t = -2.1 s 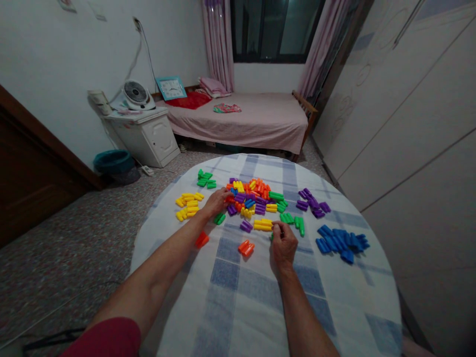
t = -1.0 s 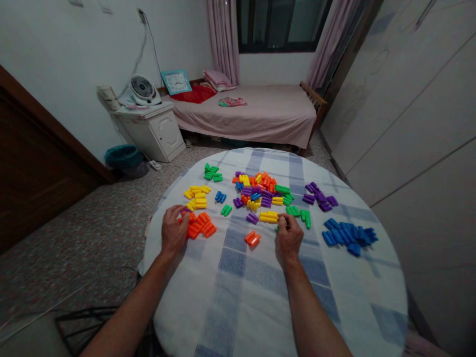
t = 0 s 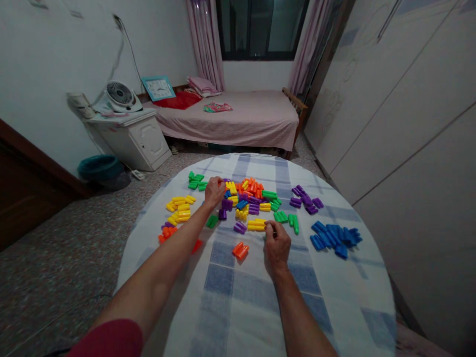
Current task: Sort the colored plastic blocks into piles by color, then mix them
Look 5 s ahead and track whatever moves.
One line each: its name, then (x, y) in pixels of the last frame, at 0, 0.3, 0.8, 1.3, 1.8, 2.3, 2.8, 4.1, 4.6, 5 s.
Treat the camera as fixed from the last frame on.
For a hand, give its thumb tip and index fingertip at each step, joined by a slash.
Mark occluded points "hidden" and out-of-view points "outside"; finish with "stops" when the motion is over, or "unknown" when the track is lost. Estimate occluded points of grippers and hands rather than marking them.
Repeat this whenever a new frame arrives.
small orange block: hidden hidden hidden hidden hidden hidden hidden hidden (240, 230) (286, 229)
bunch of orange blocks: (251, 185) (251, 185) (251, 185) (254, 188) (163, 218) (154, 239) (154, 239) hidden hidden hidden
purple ridged block: (168, 225) (168, 225) (168, 225) (168, 225) (168, 225) (168, 225) hidden hidden (246, 213) (299, 241)
left hand: (223, 185)/(225, 184) (230, 188)/(231, 184) (240, 182)/(241, 175) (255, 186)/(258, 180) (170, 212)/(165, 206) (147, 235)/(150, 228) (161, 231)/(163, 225) (168, 231)/(168, 216) (158, 225)/(164, 219) unknown
right hand: (269, 225)/(264, 224) (269, 225)/(264, 225) (269, 226)/(264, 224) (269, 226)/(264, 225) (269, 224)/(265, 224) (268, 225)/(265, 224) (269, 226)/(264, 225) (171, 229)/(172, 224) (242, 214)/(238, 210) (299, 239)/(297, 234)

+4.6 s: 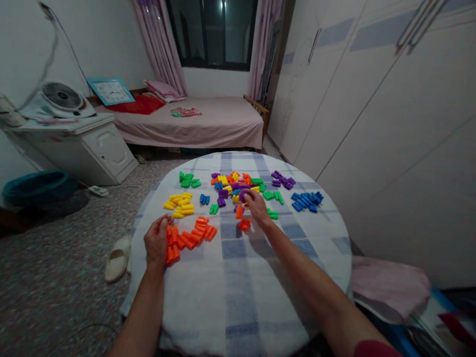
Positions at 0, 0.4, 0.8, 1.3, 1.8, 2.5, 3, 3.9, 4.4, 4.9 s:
orange ridged block: (244, 225) (244, 225) (244, 225) (244, 225) (244, 225) (254, 228) (203, 217) hidden hidden hidden
small orange block: (239, 211) (275, 203) (275, 203) (275, 203) (275, 202) hidden hidden hidden hidden hidden
purple ridged block: (244, 194) (286, 207) (293, 191) (289, 181) hidden hidden hidden hidden hidden hidden
blue ridged block: (205, 199) (205, 199) (205, 199) (205, 199) (205, 199) (205, 199) (205, 199) (205, 199) (208, 197) (222, 192)
small green block: (213, 209) (213, 209) (213, 209) (213, 209) (213, 209) (213, 209) (213, 209) (213, 209) (213, 209) (231, 204)
right hand: (242, 195)/(237, 193) (286, 205)/(283, 204) (292, 192)/(291, 190) (288, 186)/(285, 180) (274, 203)/(274, 200) (278, 203)/(273, 202) (279, 203)/(274, 202) (277, 204)/(272, 204) stops

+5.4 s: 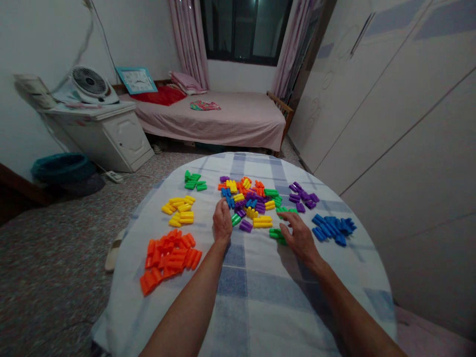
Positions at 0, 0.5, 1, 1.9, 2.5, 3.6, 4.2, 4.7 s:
blue ridged block: (229, 201) (226, 196) (228, 194) (338, 227) (338, 228) hidden hidden hidden
blue ridged block: (251, 203) (247, 202) (234, 194) (343, 229) hidden hidden hidden hidden
bunch of green blocks: (286, 210) (286, 210) (286, 210) (286, 210) (286, 210) (282, 211) (257, 203) (246, 207)
left hand: (223, 203)/(227, 198) (231, 203)/(234, 200) (211, 201)/(223, 193) (215, 202)/(220, 196) (217, 201)/(224, 198) (221, 201)/(229, 200) (228, 202)/(235, 202) (243, 213)/(243, 204)
right hand: (282, 224)/(275, 214) (252, 205)/(246, 201) (232, 198)/(230, 197) (337, 230)/(337, 223) (336, 231)/(340, 222) (281, 217)/(282, 208) (257, 206)/(257, 196) (289, 219)/(285, 213)

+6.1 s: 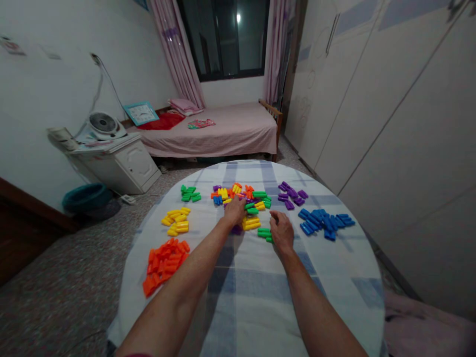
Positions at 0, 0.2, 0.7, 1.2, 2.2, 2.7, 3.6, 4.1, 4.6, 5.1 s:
bunch of green blocks: (251, 208) (254, 210) (263, 213) (266, 208) (185, 193) (187, 195) (187, 195) (187, 195) hidden hidden
small green block: (223, 225) (223, 225) (223, 225) (223, 225) (223, 225) (223, 225) (219, 215) (217, 209) hidden hidden
long green block: (265, 234) (265, 234) (265, 234) (265, 234) (265, 234) (265, 234) (272, 236) (227, 206) (203, 202) (181, 198)
left hand: (246, 212)/(246, 205) (244, 211)/(247, 203) (265, 220)/(262, 207) (268, 215)/(265, 206) (189, 194)/(184, 190) (224, 231)/(222, 226) (266, 237)/(269, 234) (221, 213)/(222, 207) unknown
right hand: (274, 219)/(270, 213) (274, 219)/(269, 213) (273, 219)/(269, 213) (274, 218)/(268, 215) (274, 218)/(269, 215) (274, 219)/(269, 215) (282, 212)/(275, 211) (279, 214)/(275, 211) (276, 217)/(274, 212) (272, 217)/(270, 213)

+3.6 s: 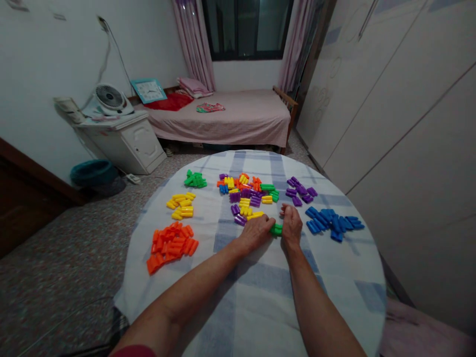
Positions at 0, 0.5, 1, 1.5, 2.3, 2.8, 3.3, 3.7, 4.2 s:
long green block: (277, 230) (233, 196) (210, 189) (186, 182) hidden hidden hidden hidden hidden
long yellow block: (255, 215) (255, 215) (255, 215) (255, 215) (252, 218) (260, 214) (259, 210) (261, 209) (251, 202)
left hand: (270, 231)/(272, 227) (226, 202)/(227, 196) unknown
right hand: (289, 208)/(281, 205) (286, 209)/(281, 205) (282, 211)/(280, 206) (278, 211)/(276, 206) (254, 224)/(253, 211) (261, 219)/(262, 211) (263, 218)/(263, 208) (263, 217)/(262, 210) (266, 211)/(263, 206)

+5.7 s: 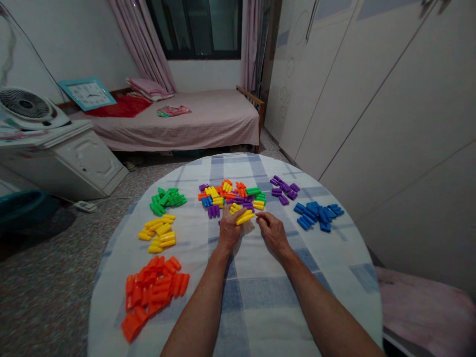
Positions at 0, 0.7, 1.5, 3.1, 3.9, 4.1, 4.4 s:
long yellow block: (245, 216) (184, 203) (148, 235) (145, 245) stops
yellow ridged block: (258, 204) (258, 204) (258, 204) (261, 203) (143, 232) stops
yellow ridged block: (235, 209) (241, 222) (241, 222) hidden (146, 235) hidden hidden
left hand: (240, 219)/(246, 209) (184, 208)/(183, 200) (155, 235)/(138, 225) (262, 212)/(263, 208) (141, 224)/(144, 225) (136, 220)/(143, 222) (111, 228)/(127, 225)
right hand: (261, 219)/(255, 215) (261, 220)/(256, 216) (261, 220)/(255, 216) (273, 212)/(269, 208) stops

